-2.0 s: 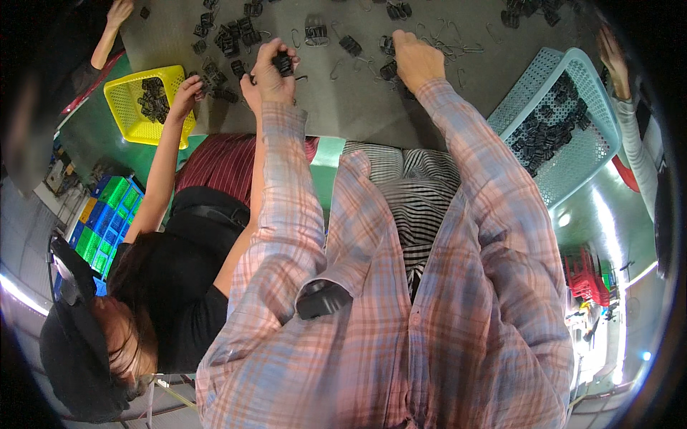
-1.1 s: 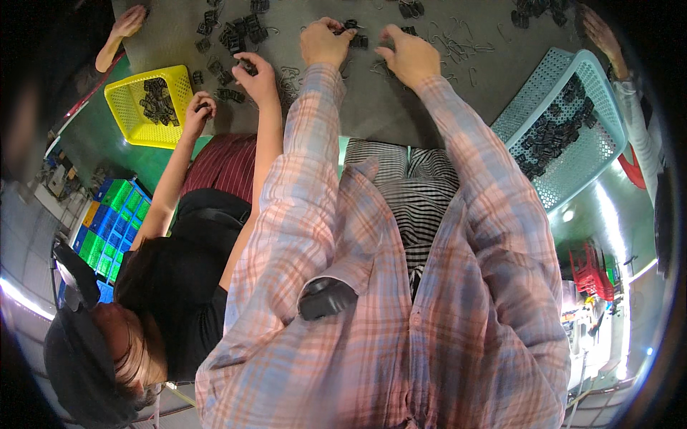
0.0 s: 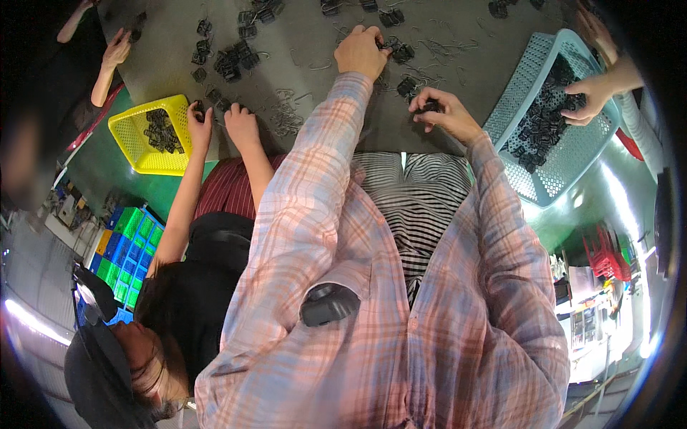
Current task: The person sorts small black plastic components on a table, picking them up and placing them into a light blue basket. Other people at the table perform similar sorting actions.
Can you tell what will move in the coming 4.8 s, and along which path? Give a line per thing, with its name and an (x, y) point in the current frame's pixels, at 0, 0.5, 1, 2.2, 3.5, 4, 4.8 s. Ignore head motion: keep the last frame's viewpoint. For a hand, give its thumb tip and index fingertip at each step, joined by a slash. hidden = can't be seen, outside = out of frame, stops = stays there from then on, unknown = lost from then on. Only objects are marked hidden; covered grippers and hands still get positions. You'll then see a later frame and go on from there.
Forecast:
handful of black plastic components: (377, 43) (336, 65) (384, 75) hidden hidden hidden hidden
black plastic component: (430, 106) (401, 54) hidden hidden hidden hidden hidden
handful of black plastic components: hidden hidden hidden hidden hidden (327, 30) (304, 37)
handful of black plastic components: hidden hidden hidden hidden hidden (442, 39) (383, 26)
left hand: (387, 46)/(377, 43) (343, 59)/(347, 47) (399, 80)/(389, 73) (465, 121)/(467, 102) outside (322, 17)/(333, 12) (302, 19)/(304, 12)
right hand: (421, 111)/(417, 104) (396, 60)/(412, 50) (426, 55)/(431, 62) (566, 136)/(569, 133) outside (428, 21)/(425, 23) (370, 27)/(367, 23)

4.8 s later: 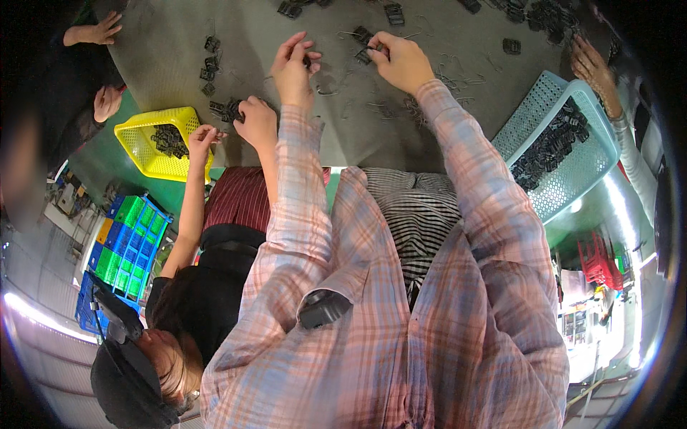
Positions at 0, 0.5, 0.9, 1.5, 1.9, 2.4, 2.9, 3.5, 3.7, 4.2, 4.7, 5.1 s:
handful of black plastic components: (307, 61) (362, 5) (336, 27) (343, 45) (360, 35) (364, 61) (318, 55) (329, 51) (330, 80) (401, 169) (446, 224) (442, 230)
handful of black plastic components: (384, 51) (396, 36) (410, 19) (435, 17) (389, 18) (405, 78) (431, 48) hidden hidden hidden hidden hidden
black plastic component: hidden hidden hidden hidden hidden hidden (337, 23) (369, 35) (374, 70) hidden hidden hidden
black plastic component: hidden hidden hidden hidden hidden hidden (383, 28) (398, 51) (422, 74) (459, 186) (481, 236) (488, 240)
left hand: (304, 43)/(306, 33) (376, 1)/outside (363, 14)/(363, 4) (343, 23)/(352, 29) (371, 35)/(357, 31) (376, 61)/(371, 55) (338, 49)/(324, 41) (355, 53)/(346, 50) (364, 78)/(357, 79) (400, 164)/(423, 134) (473, 238)/(488, 201) (472, 241)/(486, 215)
right hand: (372, 53)/(369, 48) (411, 23)/(411, 25) (384, 19)/(381, 15) (407, 6)/outside (382, 24)/(399, 8) (408, 71)/(395, 58) (402, 47)/(409, 39) (410, 55)/(410, 48) (433, 83)/(435, 75) (478, 187)/(478, 173) (495, 227)/(500, 229) (492, 233)/(496, 238)

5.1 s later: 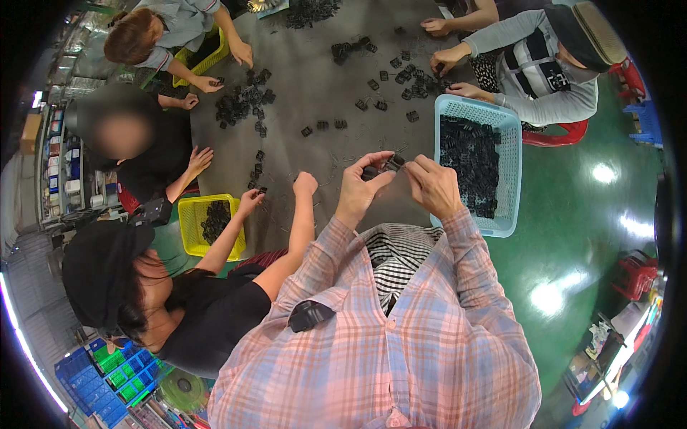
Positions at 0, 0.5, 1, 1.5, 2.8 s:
handful of black plastic components: (369, 173) (372, 192) (370, 194) hidden (352, 178)
left hand: (392, 174)/(389, 155) (388, 168)/(389, 156) (385, 167)/(392, 156) (399, 184)/(396, 166) (367, 162)/(372, 153)
right hand: (410, 174)/(411, 171) (405, 169)/(405, 168) (404, 173)/(403, 168) (406, 172)/(401, 172) (403, 158)/(404, 151)

